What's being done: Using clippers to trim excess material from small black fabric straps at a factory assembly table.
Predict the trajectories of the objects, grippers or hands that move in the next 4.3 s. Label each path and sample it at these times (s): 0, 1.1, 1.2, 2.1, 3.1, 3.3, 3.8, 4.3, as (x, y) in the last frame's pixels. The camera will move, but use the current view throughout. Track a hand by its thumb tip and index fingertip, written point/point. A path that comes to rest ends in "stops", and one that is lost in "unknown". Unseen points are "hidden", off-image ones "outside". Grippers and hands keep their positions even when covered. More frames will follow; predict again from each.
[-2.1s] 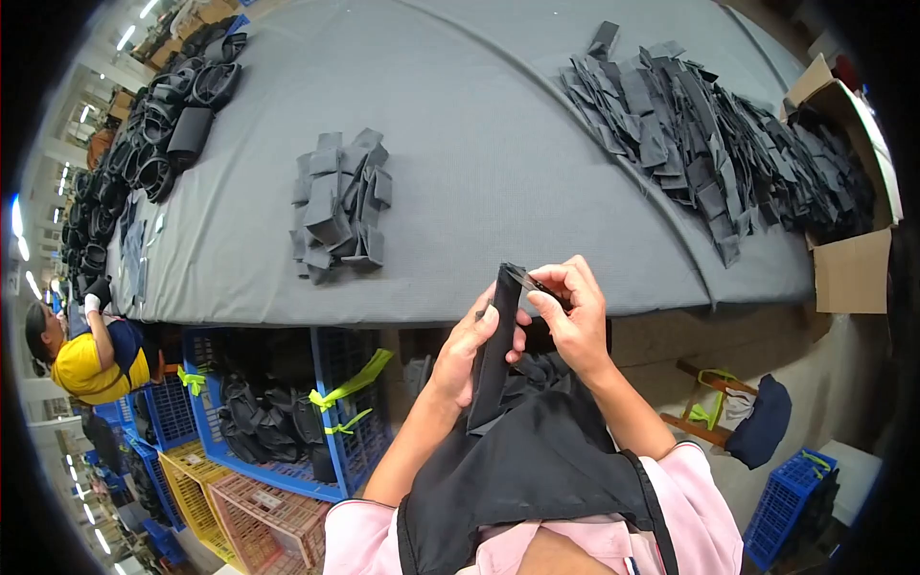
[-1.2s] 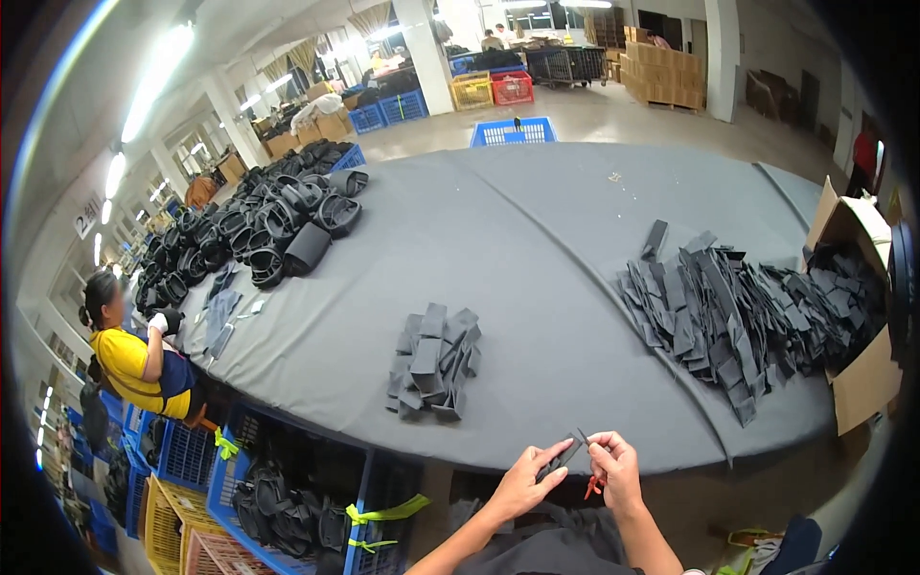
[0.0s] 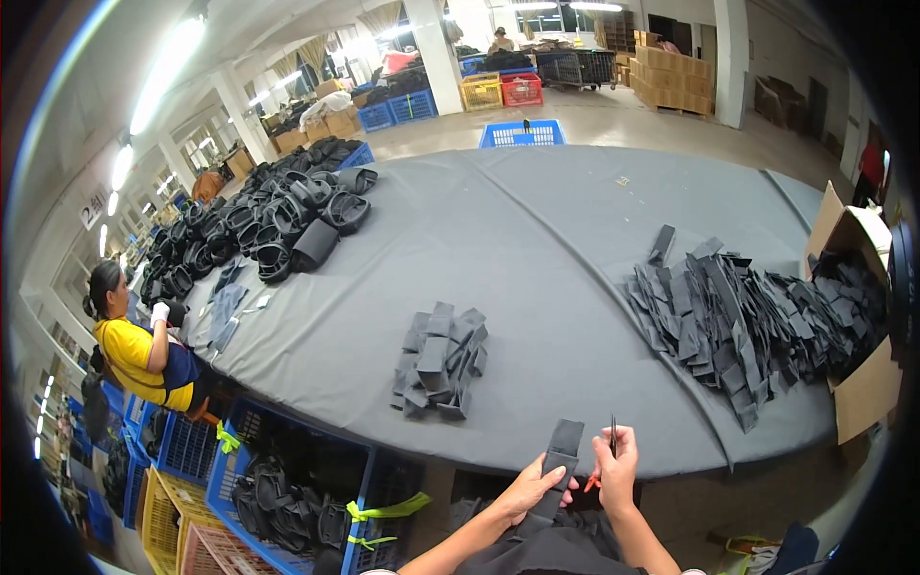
black fabric strap: (556, 474) (547, 467) (542, 475) (541, 481) (548, 488) stops
thread clippers with orange loop: (611, 443) (580, 460) (582, 455) (578, 470) (573, 473) (578, 473) stops
right hand: (598, 438)/(606, 434) (563, 459)/(564, 459) (568, 459)/(570, 449) (575, 474)/(581, 461) (568, 476)/(574, 465) (575, 477)/(582, 465) stops

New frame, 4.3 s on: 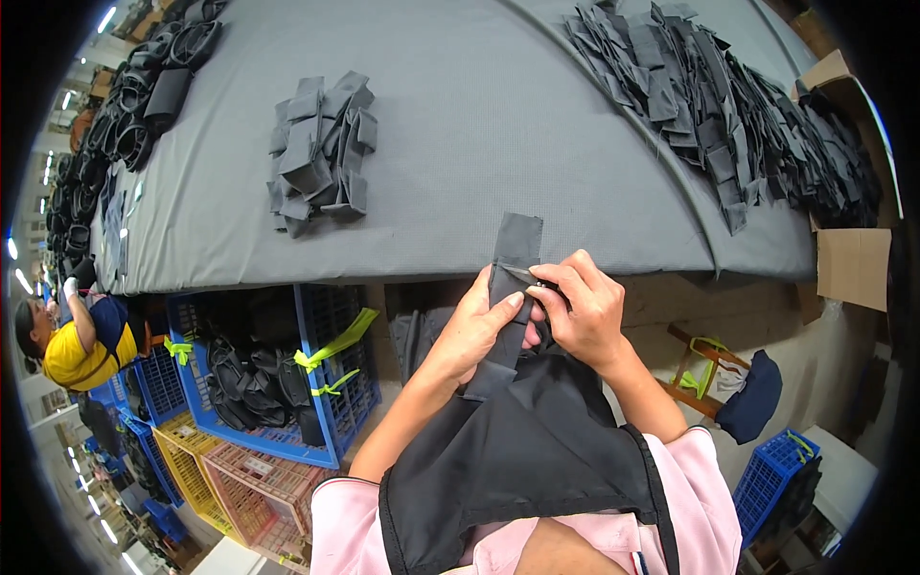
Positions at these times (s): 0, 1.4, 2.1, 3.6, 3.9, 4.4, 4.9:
black fabric strap: (506, 308) (513, 310) (524, 317) (504, 268) (505, 268) (510, 271) (512, 273)
thread clippers with orange loop: (540, 283) (539, 279) (545, 290) (539, 301) (529, 300) (525, 294) (509, 298)
left hand: (525, 291)/(524, 278) (531, 295)/(533, 279) (541, 315)/(544, 295) (518, 289)/(509, 278) (516, 290)/(507, 276) (524, 299)/(518, 287) (516, 307)/(520, 292)
right hand: (539, 284)/(542, 268) (551, 286)/(551, 268) (566, 297)/(557, 277) (532, 301)/(530, 295) (529, 299)/(520, 289) (518, 295)/(512, 279) (509, 304)/(514, 294)

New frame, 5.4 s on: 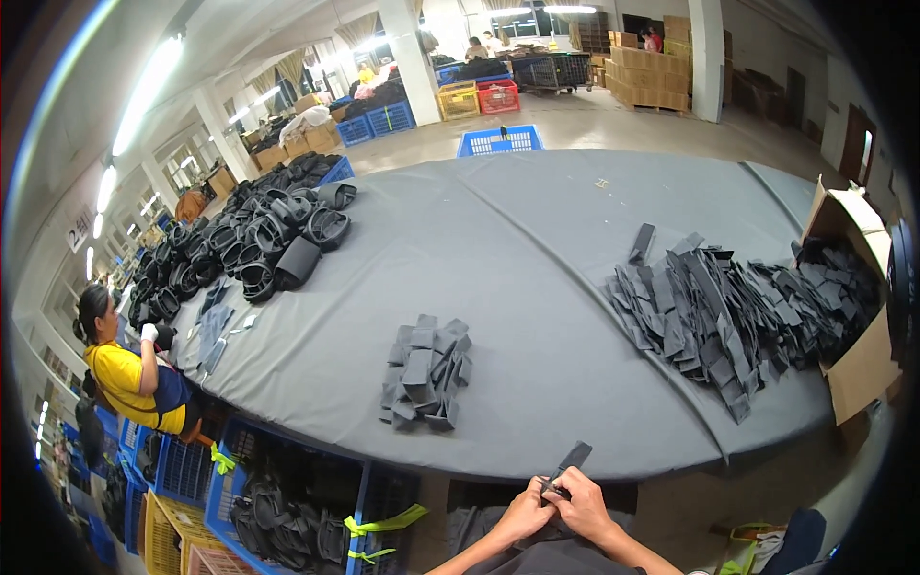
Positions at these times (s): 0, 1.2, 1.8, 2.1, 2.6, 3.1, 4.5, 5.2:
thread clippers with orange loop: (558, 490) (565, 488) (566, 490) (565, 477) (558, 488) (554, 492) (583, 470) (571, 472)
left hand: (557, 501)/(546, 483) (562, 494)/(555, 484) (560, 497)/(555, 486) (553, 483)/(550, 472) (547, 487)/(545, 476) (545, 499)/(546, 485) (552, 494)/(552, 470) (556, 500)/(559, 474)
right hand: (547, 493)/(555, 488) (551, 488)/(559, 486) (553, 493)/(563, 482) (563, 485)/(566, 472) (559, 493)/(562, 481) (557, 496)/(557, 483) (580, 474)/(583, 459) (583, 480)/(575, 464)

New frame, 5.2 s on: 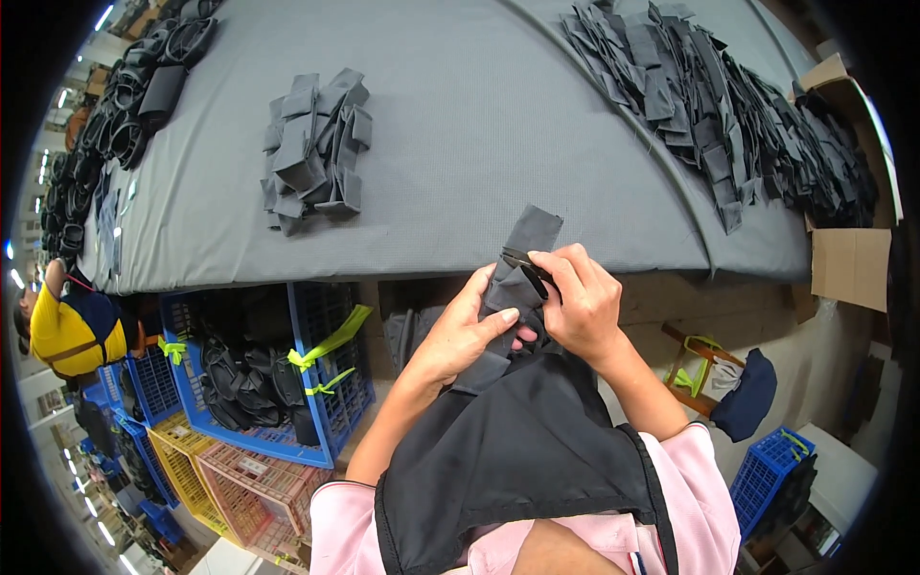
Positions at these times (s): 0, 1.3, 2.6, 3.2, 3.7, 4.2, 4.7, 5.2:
black fabric strap: (509, 295) (496, 290) (441, 247) (433, 255) (431, 258) (441, 248) (462, 233) (461, 239)
thread clippers with orange loop: (533, 267) (565, 272) (515, 338) (505, 340) (509, 342) (535, 314) (502, 335) (512, 343)
left hand: (517, 311)/(515, 268) (508, 299)/(506, 264) (431, 233)/(437, 219) (419, 237)/(416, 221) (416, 242)/(413, 226) (434, 236)/(440, 218) (456, 217)/(456, 204) (457, 224)/(463, 219)
right hand: (551, 278)/(539, 255) (557, 279)/(565, 261) (514, 348)/(518, 328) (505, 350)/(509, 329) (504, 350)/(511, 333) (522, 331)/(527, 297) (508, 328)/(498, 321) (495, 343)/(488, 323)

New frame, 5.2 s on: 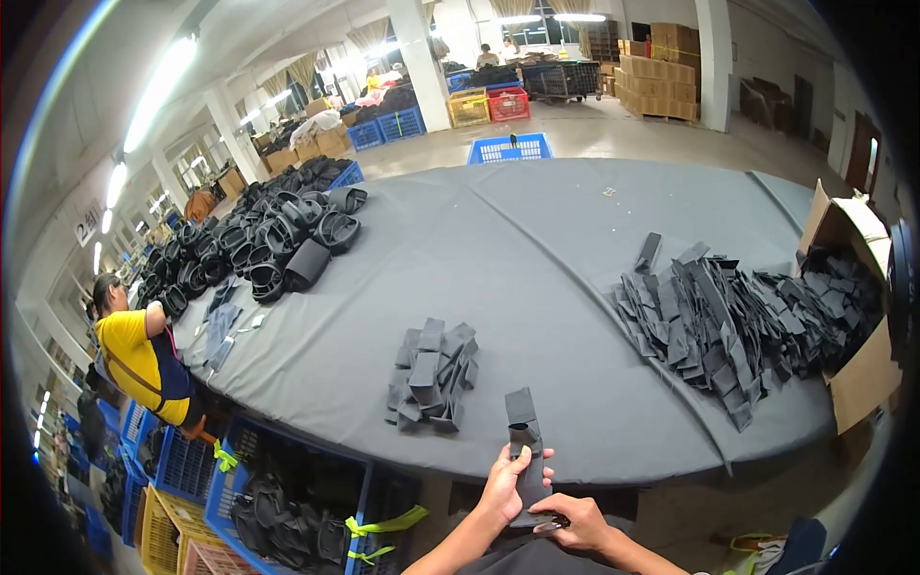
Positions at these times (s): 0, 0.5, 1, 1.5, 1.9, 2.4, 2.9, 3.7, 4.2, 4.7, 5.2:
thread clippers with orange loop: (552, 525) (553, 510) (555, 504) (554, 503) (558, 506) (558, 508) (554, 486) (571, 492) (561, 493) (563, 494) (547, 502)
right hand: (540, 525)/(537, 509) (534, 514)/(542, 505) (539, 513)/(549, 499) (539, 509)/(548, 495) (540, 515)/(546, 497) (541, 512)/(543, 499) (541, 492)/(540, 477) (565, 500)/(572, 482) (566, 499)/(566, 485) (565, 501)/(567, 489) (552, 509)/(554, 494)

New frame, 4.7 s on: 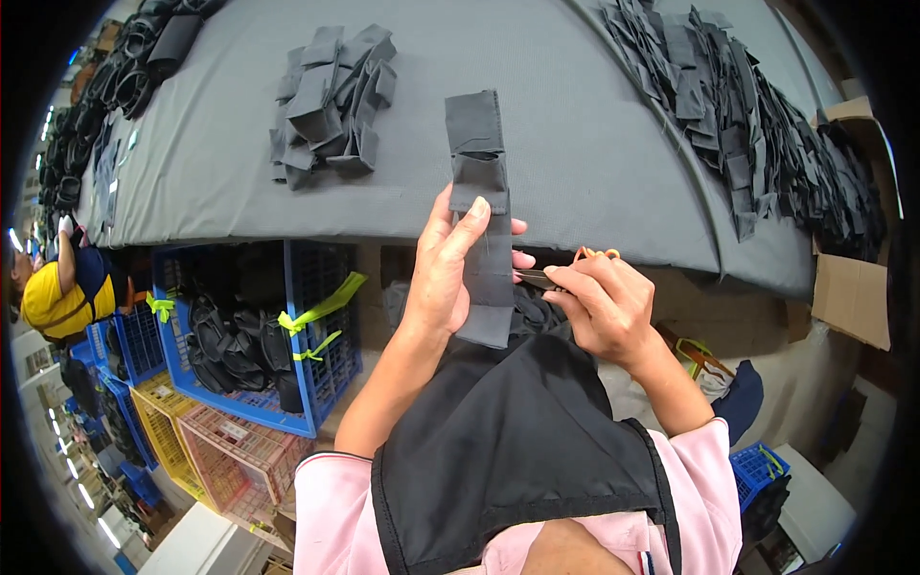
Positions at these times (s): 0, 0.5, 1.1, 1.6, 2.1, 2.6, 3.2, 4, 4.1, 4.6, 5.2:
black fabric strap: (483, 218) (486, 220) (486, 225) (522, 253) (529, 289) (505, 286) (504, 287) (509, 291) (512, 292) (514, 298) (499, 258)
thread clippers with orange loop: (546, 280) (519, 288) (552, 284) (583, 240) (541, 218) (566, 285) (572, 284) (570, 287) (561, 290) (548, 287) (526, 340)
left hand: (479, 199)/(488, 200) (484, 199)/(489, 190) (480, 203)/(490, 191) (515, 280)/(499, 231) (543, 319)/(504, 292) (526, 305)/(508, 263) (523, 303)/(515, 264) (525, 312)/(521, 274) (528, 315)/(525, 278) (531, 335)/(528, 285) (473, 186)/(498, 192)
right hand: (548, 291)/(555, 274) (526, 299)/(532, 277) (536, 292)/(548, 262) (571, 216)/(570, 223) (522, 215)/(514, 225) (553, 299)/(564, 272) (562, 293)/(575, 275) (557, 299)/(569, 283) (557, 299)/(570, 282) (544, 297)/(558, 279) (523, 332)/(517, 307)

